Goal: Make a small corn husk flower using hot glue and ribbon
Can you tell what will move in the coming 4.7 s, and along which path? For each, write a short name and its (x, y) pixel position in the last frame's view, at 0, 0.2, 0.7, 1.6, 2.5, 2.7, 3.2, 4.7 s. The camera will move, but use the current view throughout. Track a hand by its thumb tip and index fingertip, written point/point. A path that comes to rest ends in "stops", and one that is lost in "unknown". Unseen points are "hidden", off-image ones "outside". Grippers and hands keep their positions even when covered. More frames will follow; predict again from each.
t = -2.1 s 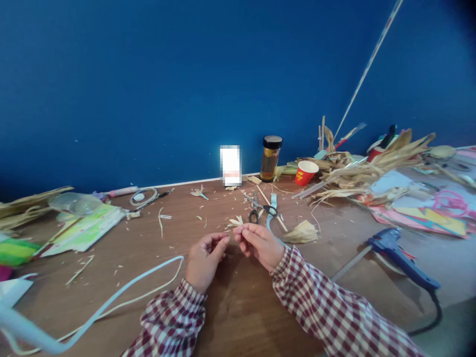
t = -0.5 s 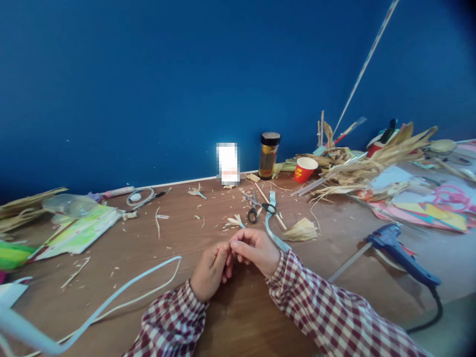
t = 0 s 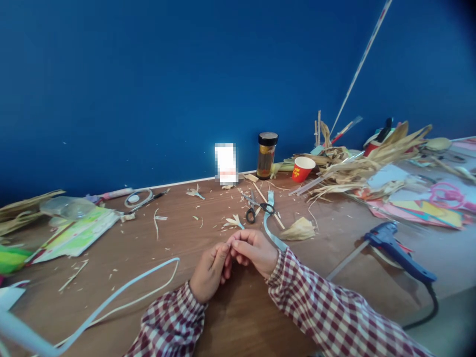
left hand: (228, 245)/(228, 264) (227, 242)/(227, 262) (228, 243)/(228, 264) (225, 240)/(229, 235) (230, 244)/(232, 239) (227, 239)/(232, 236) (232, 249)/(229, 250) (220, 237)/(221, 237)
right hand: (231, 242)/(229, 247) (231, 243)/(227, 240) (233, 245)/(230, 247) (237, 233)/(238, 250) (234, 241)/(239, 252) (233, 239)/(239, 249) (233, 243)/(240, 243) (232, 237)/(237, 240)

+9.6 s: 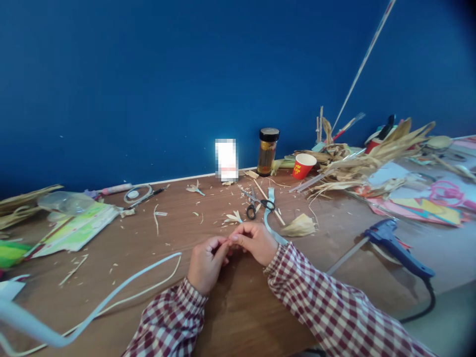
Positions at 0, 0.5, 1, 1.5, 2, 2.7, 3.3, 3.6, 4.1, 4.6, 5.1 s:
black-handled scissors: (257, 204) (257, 204) (257, 204) (257, 204) (257, 204) (257, 204) (257, 204) (257, 204) (257, 204) (257, 204) (269, 202)
left hand: (232, 241)/(233, 247) (228, 237)/(229, 244) (230, 240)/(231, 247) (229, 239)/(230, 245) (230, 238)/(231, 245) (223, 235)/(228, 233) (223, 234)/(229, 236) (221, 232)/(225, 233) (213, 229)/(222, 237) stops
right hand: (230, 236)/(231, 242) (232, 237)/(228, 238) (233, 239)/(232, 242) (233, 238)/(230, 240) (241, 227)/(244, 241) (239, 224)/(234, 234) (239, 225)/(233, 233) (227, 244)/(224, 245) (250, 231)/(250, 230) (270, 209)/(272, 210) (281, 201)/(281, 201)

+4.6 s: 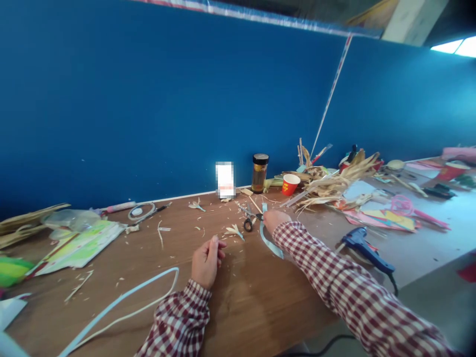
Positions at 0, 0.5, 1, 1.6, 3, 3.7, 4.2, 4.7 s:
small corn husk flower: (235, 231) (235, 231) (233, 227) (228, 233) (230, 232) (224, 237) (223, 240) (227, 245)
black-handled scissors: (254, 217) (263, 214) stops
light blue ribbon strip: (262, 230) (264, 226) (263, 217) stops
left hand: (217, 237)/(224, 247) (218, 238)/(225, 246) (219, 238)/(225, 247) (225, 240)/(226, 240) (227, 242)/(227, 243) (222, 237)/(222, 242) (223, 239)/(223, 246) (228, 242)/(226, 246)
right hand: (264, 221)/(266, 222) (273, 214)/(273, 214) (240, 233)/(240, 234) (229, 241)/(228, 244) (229, 241)/(228, 241) (226, 248)/(226, 245) (224, 250)/(224, 249) (229, 245)/(227, 248)

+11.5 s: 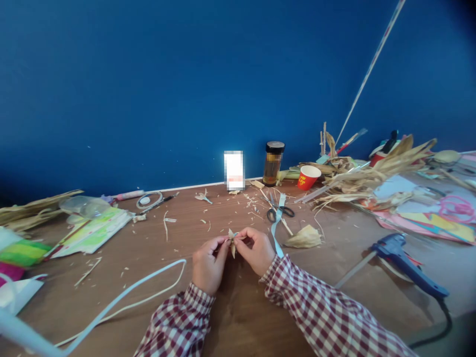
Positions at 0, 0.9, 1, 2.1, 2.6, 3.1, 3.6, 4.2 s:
left hand: (229, 243)/(231, 239) (231, 241)/(232, 242) (232, 241)/(232, 242) (233, 243)/(233, 243) (234, 246)/(234, 245) (237, 245)/(235, 246) (237, 247)/(236, 248) (231, 239)/(226, 245)
right hand: (235, 240)/(235, 242) (234, 239)/(234, 240) (234, 239)/(234, 235) (237, 241)/(235, 241) (238, 243)/(236, 243) (238, 244)/(237, 245) (239, 244)/(239, 246) (245, 234)/(234, 233)

